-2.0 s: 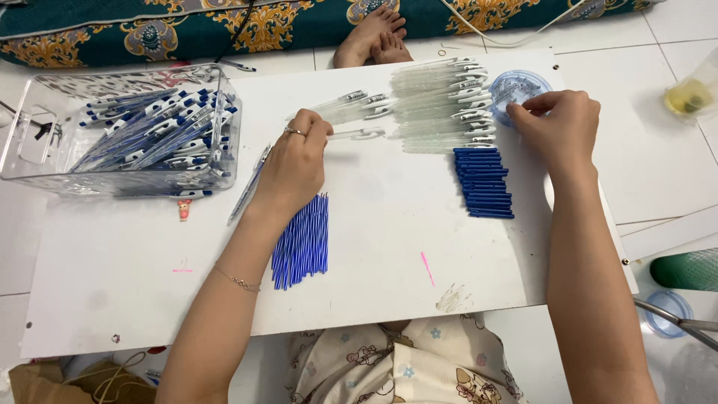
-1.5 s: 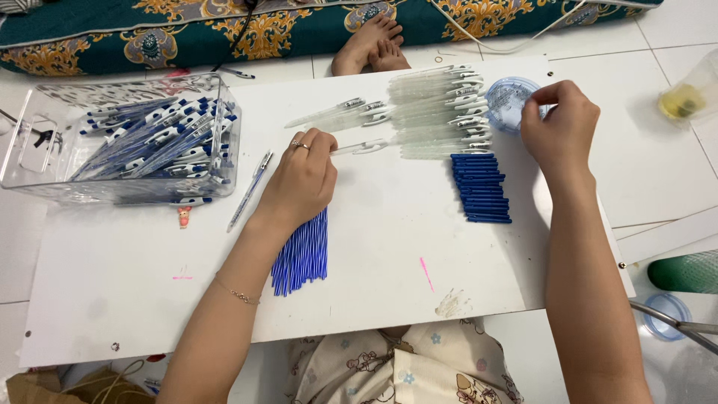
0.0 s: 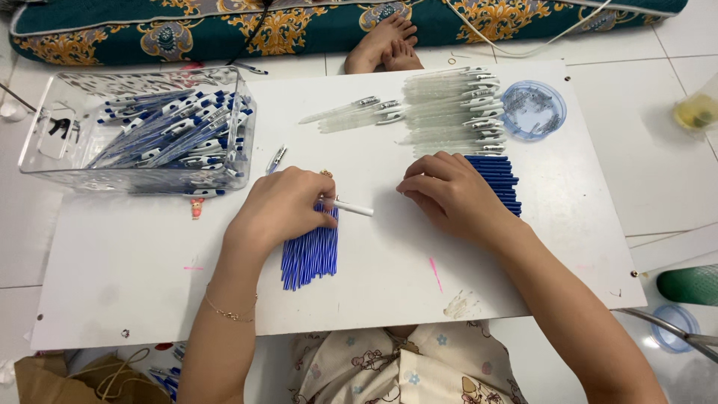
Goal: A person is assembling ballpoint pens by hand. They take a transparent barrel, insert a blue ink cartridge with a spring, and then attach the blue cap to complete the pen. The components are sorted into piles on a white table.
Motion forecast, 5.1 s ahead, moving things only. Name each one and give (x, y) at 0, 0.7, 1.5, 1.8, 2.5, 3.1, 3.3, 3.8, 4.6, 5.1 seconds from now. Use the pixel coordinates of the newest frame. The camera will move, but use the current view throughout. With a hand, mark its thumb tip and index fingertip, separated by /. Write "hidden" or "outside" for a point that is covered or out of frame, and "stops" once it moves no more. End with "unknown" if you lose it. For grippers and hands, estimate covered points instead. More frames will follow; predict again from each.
transparent pen barrel with white clip: (334, 204) (378, 227) (377, 228) (380, 226) (374, 159) (393, 178) (394, 184) (381, 168) (397, 180) (400, 185)
blue ink cartridge: hidden (385, 240) (384, 238) (380, 245) (506, 119) (492, 137) (456, 162) hidden hidden hidden
dark blue pen cap: hidden hidden hidden hidden hidden hidden hidden (492, 222) (469, 185) (455, 183)
left hand: (333, 225)/(323, 213) (388, 242)/(379, 224) (384, 240)/(383, 221) (385, 241)/(382, 221) (381, 172)/(391, 171) (391, 182)/(397, 187) (393, 186)/(404, 190) (371, 167)/(399, 176) (391, 183)/(405, 176) (395, 185)/(401, 172)
right hand: (408, 189)/(406, 190) (401, 191)/(391, 193) (410, 192)/(395, 192) (402, 221)/(387, 219) (478, 143)/(475, 136) (458, 153)/(460, 148) (438, 176)/(439, 166) (505, 226)/(502, 234) (467, 196)/(469, 186) (459, 180)/(456, 181)

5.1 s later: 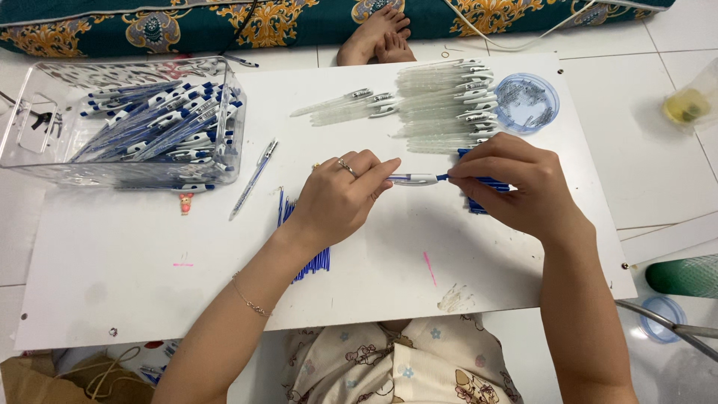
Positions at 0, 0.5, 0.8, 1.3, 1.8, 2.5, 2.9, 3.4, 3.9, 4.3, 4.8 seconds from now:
dark blue pen cap: (451, 176) (456, 187) (451, 176) (436, 183) hidden hidden hidden hidden hidden hidden hidden
blue ink cartridge: hidden hidden hidden hidden hidden hidden hidden (348, 228) (357, 191) (362, 197) (367, 200)
left hand: (390, 178)/(397, 165) (395, 183)/(404, 174) (391, 173)/(396, 165) (391, 177)/(398, 168) (164, 119)/(164, 115) (335, 201)/(318, 205) (325, 204)/(316, 211) (338, 181)/(329, 189) (367, 188)/(359, 196) (378, 195)/(380, 200) (379, 203)/(386, 200)
right hand: (455, 174)/(452, 174) (433, 193)/(436, 168) (441, 191)/(449, 165) (434, 183)/(439, 181) (451, 158)/(453, 149) (522, 118)/(522, 104) (532, 120)/(521, 116) (530, 121)/(519, 118) (521, 130)/(512, 132) (518, 131)/(508, 128) (507, 120)/(513, 105)

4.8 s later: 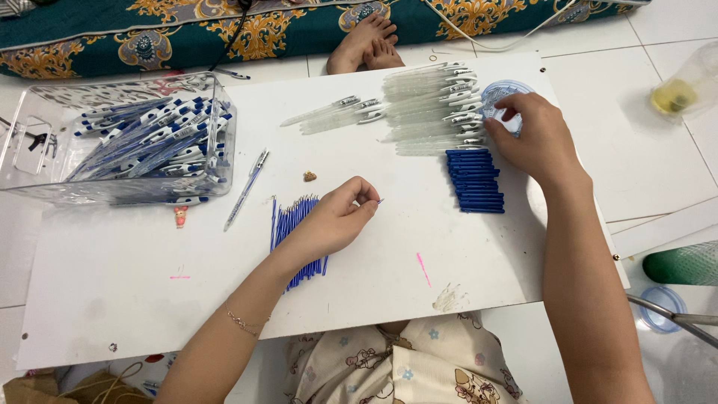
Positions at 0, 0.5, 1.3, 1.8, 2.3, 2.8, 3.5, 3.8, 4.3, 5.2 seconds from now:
small metal spring: hidden hidden hidden hidden hidden (504, 97) (510, 100) (503, 97) (512, 92) (401, 186)
left hand: (369, 206)/(376, 203) (369, 207)/(375, 205) (369, 208)/(375, 206) (370, 209)/(376, 207) (373, 207)/(376, 212) (378, 203)/(387, 203) (378, 204)/(387, 205) (378, 204)/(387, 205) (380, 206)/(388, 206) (387, 197)/(394, 193)
right hand: (492, 119)/(496, 104) (499, 116)/(492, 112) (506, 118)/(505, 111) (510, 116)/(508, 108) (517, 93)/(509, 85) (505, 99)/(507, 93) (510, 104)/(513, 100) (505, 99)/(510, 97) (515, 92)/(520, 92) (408, 175)/(408, 166)

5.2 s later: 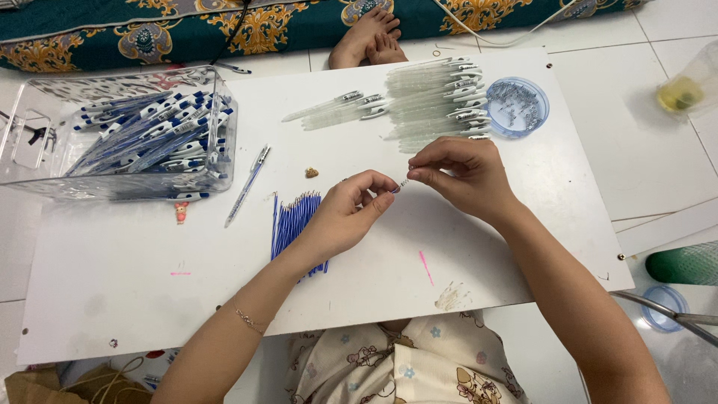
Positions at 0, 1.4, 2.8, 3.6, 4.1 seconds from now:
blue ink cartridge: (371, 195) (374, 188) (434, 118) (433, 127) (395, 149)
small metal spring: (404, 182) (355, 161) (403, 114) (403, 132) hidden
transparent pen barrel with white clip: (344, 120) (344, 120) (349, 133) (356, 142) (378, 152)
left hand: (390, 193)/(397, 189) (359, 163)/(359, 162) (318, 149)/(338, 138) (327, 150)/(346, 145) (345, 159)/(366, 152)
right hand: (411, 171)/(411, 162) (377, 198)/(379, 191) (468, 117)/(456, 113) (476, 121)/(459, 115) (437, 139)/(430, 139)

